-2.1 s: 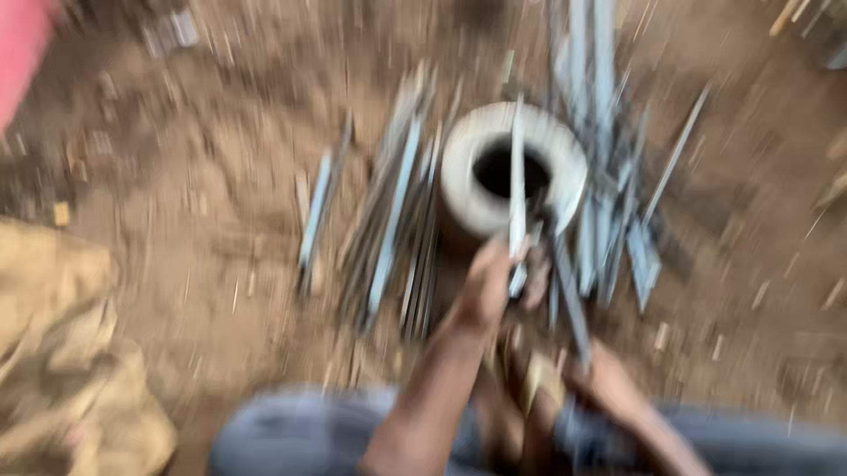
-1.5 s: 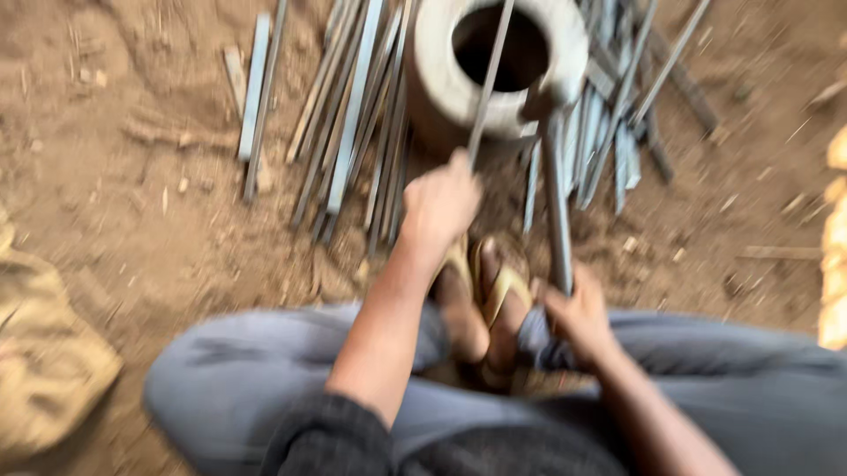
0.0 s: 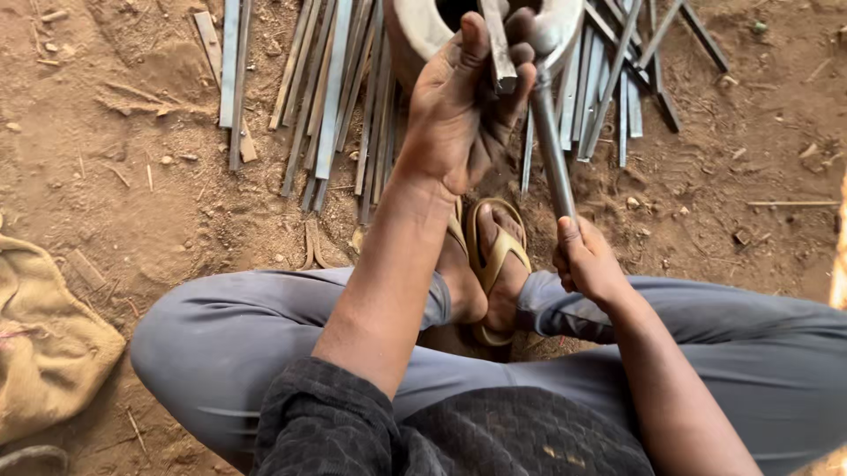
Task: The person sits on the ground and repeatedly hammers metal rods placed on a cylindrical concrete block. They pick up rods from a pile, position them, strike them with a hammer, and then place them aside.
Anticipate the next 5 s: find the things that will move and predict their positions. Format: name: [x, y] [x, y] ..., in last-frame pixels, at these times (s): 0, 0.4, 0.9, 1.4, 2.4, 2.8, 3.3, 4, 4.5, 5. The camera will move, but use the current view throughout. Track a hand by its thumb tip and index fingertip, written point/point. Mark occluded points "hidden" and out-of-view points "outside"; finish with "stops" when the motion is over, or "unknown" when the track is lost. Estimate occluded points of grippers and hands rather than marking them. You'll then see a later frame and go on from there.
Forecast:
metal-handled hammer: [551, 139] [574, 112] outside [605, 108] [656, 51] outside outside outside outside [614, 55]
thin square metal rod: [492, 20] [495, 14] [508, 13] outside [483, 1] [484, 19] [492, 40] [446, 44] [437, 27] [523, 61]
left hand: [469, 26]/[523, 17] [488, 126]/[480, 137] [481, 140]/[489, 164] [454, 122]/[446, 105] [435, 146]/[427, 120] [434, 121]/[432, 154] [435, 117]/[412, 136] [369, 121]/[355, 125] [351, 118]/[342, 116] [492, 112]/[454, 48]
right hand: [569, 215]/[569, 239] [587, 204]/[578, 228] [728, 54]/[671, 77] [611, 196]/[611, 205] [646, 193]/[613, 202] [647, 115]/[610, 127] [804, 197]/[722, 170] [800, 232]/[728, 191] [662, 35]/[645, 66] [596, 158]/[587, 168]

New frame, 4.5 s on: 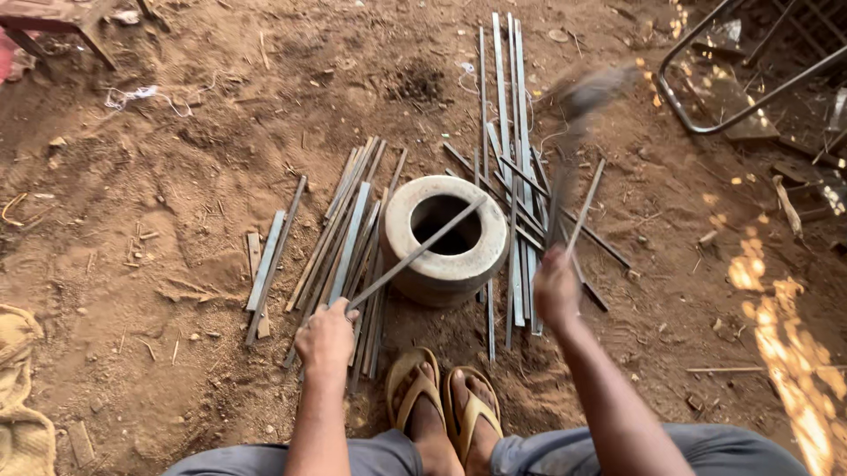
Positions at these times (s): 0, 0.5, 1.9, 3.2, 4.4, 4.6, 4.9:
metal-handled hammer: [565, 178] [522, 266] [477, 285] [475, 291] [463, 281] [472, 293] [489, 248]
thin square metal rod: [414, 254] [477, 272] [535, 233] stops
thin square metal rod: [369, 271] [369, 271] [369, 271] [393, 252] [379, 256] [391, 258] [391, 227]
left hand: [348, 314]/[342, 313] [448, 304]/[420, 266] [374, 348]/[351, 339] [380, 300]/[374, 315] [419, 256]/[443, 249] [429, 268]/[452, 263] [425, 297]/[425, 307]
right hand: [540, 255]/[541, 272] [528, 332]/[526, 342] [490, 352]/[495, 364] [483, 356]/[489, 367] [471, 349]/[477, 317] [475, 349]/[477, 342] [490, 341]/[487, 329]

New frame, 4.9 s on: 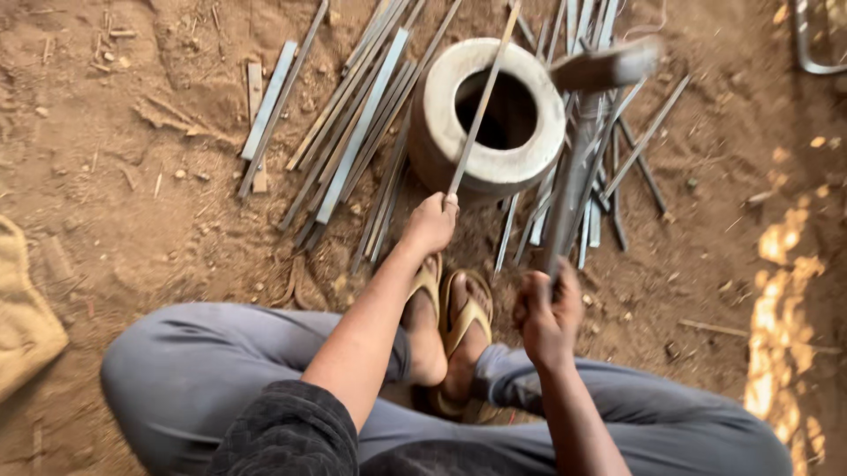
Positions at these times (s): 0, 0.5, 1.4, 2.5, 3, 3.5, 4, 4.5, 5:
metal-handled hammer: [577, 165] [556, 141] [635, 162] [544, 228] [834, 216] [627, 214] [632, 216] [550, 215] [554, 232]
thin square metal rod: [484, 100] [483, 116] [490, 132] [554, 123] [495, 148] [488, 129] [479, 116] [495, 110] [542, 165]
left hand: [455, 193]/[449, 204] [460, 201]/[461, 231] [449, 237]/[441, 251] [534, 168]/[555, 179] [451, 219]/[450, 243] [457, 209]/[449, 222] [384, 167]/[377, 160] [442, 175]/[436, 182] [515, 150]/[549, 152]
right hand: [540, 269]/[534, 254] [530, 222]/[524, 231] [577, 253]/[579, 256] [533, 300]/[534, 310] [671, 248]/[660, 235] [576, 288]/[574, 288] [577, 289]/[576, 294] [535, 286]/[556, 276] [539, 274]/[558, 269]

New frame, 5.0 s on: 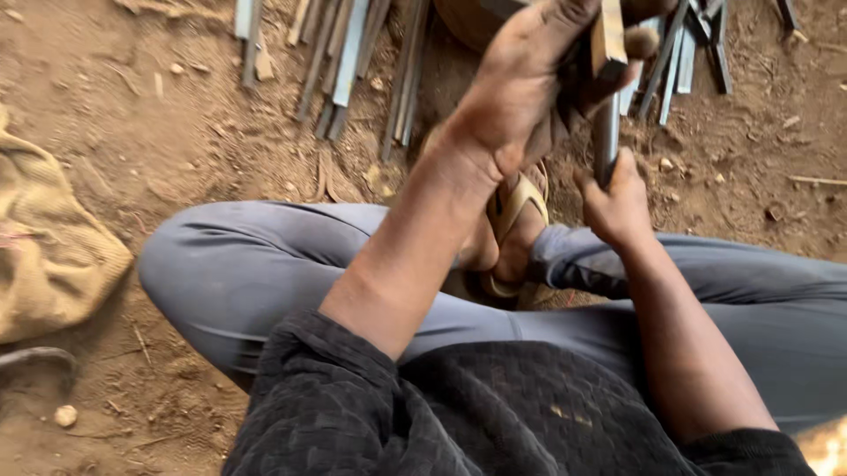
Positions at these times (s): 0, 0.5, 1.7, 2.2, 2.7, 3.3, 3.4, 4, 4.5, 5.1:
metal-handled hammer: [606, 119] outside [595, 158] [592, 168] [625, 90] [757, 11] [693, 12] [566, 149] [564, 150] [574, 100]
thin square metal rod: [609, 20] [492, 15] [560, 40] [570, 63] [499, 30] [528, 24] [531, 25] [541, 48] [528, 50] [516, 52]
left hand: outside [427, 76]/[416, 96] [544, 58]/[600, 81] [544, 30]/[618, 64] [479, 116]/[474, 104] [432, 87]/[411, 106] [436, 82]/[415, 102] [517, 40]/[554, 68] [506, 31]/[520, 67] [527, 93]/[521, 88]
right hand: [582, 173]/[607, 165] outside/[835, 158] [581, 207]/[587, 219] [573, 204]/[579, 214] [609, 186]/[601, 196] [690, 119]/[687, 122] [668, 134]/[668, 140] [562, 203]/[572, 204] [546, 186]/[552, 193] [557, 189]/[558, 198]

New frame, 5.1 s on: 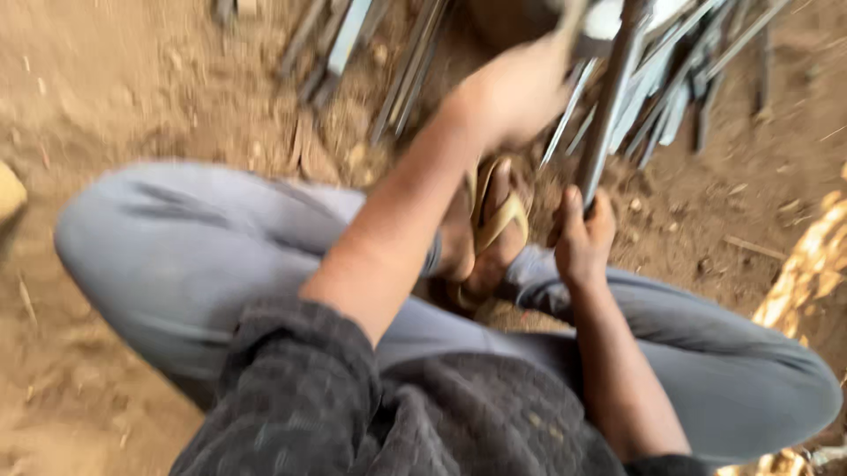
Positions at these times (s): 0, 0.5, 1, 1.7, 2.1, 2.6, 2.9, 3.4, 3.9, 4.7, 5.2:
metal-handled hammer: [613, 93] [707, 47] outside [598, 134] [630, 99] outside [746, 31] [779, 89] [796, 67] [629, 142] [700, 76]
thin square metal rod: [569, 20] outside outside [674, 62] [553, 17] outside outside outside outside [764, 23] outside
left hand: [571, 75]/[561, 66] [519, 88]/[516, 125] [518, 91]/[509, 113] [638, 7]/[681, 41] [529, 108]/[530, 79] [433, 43]/[407, 69] [424, 32]/[405, 57] [511, 77]/[486, 43] outside [733, 21]/[776, 25] [545, 64]/[538, 70]
right hand: [571, 190]/[568, 199] outside [670, 124]/[679, 112] [561, 193]/[581, 192] [583, 195]/[588, 198] outside [685, 162]/[671, 165] [659, 197]/[667, 205] [681, 199]/[692, 206] [595, 179]/[596, 185] [637, 177]/[638, 173]

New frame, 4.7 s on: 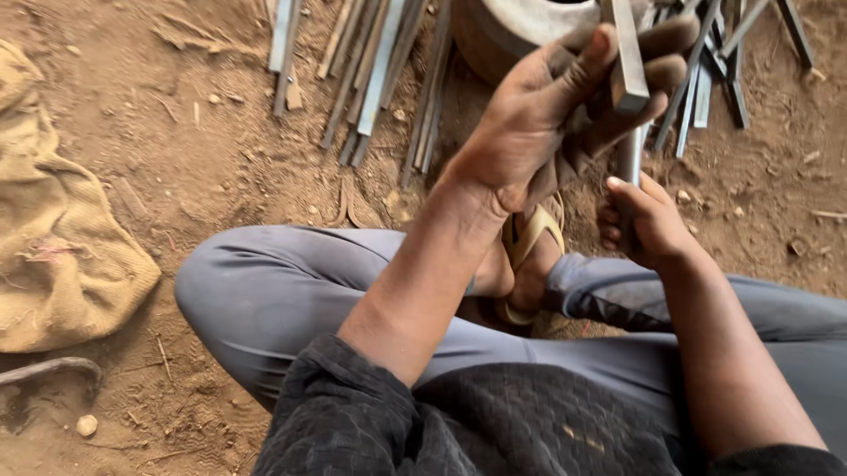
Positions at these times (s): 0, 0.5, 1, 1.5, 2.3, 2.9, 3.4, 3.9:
metal-handled hammer: [634, 139] [677, 64] outside [702, 71] [604, 129] [663, 57] outside outside
thin square metal rod: [622, 26] [556, 2] outside [503, 6] [610, 26] outside [486, 29] [484, 42]
left hand: [586, 36]/[645, 22] [520, 97]/[521, 102] [482, 114]/[484, 148] [467, 103]/[459, 123] [561, 47]/[628, 61] [483, 124]/[474, 109] [392, 110]/[385, 140] [379, 121]/[368, 114]
right hand: [609, 181]/[615, 186] [645, 170]/[650, 165] [737, 85]/[732, 88] [662, 187]/[686, 174] [581, 193]/[600, 187] [614, 185]/[622, 184] [622, 101]/[628, 104] [821, 152]/[778, 112]

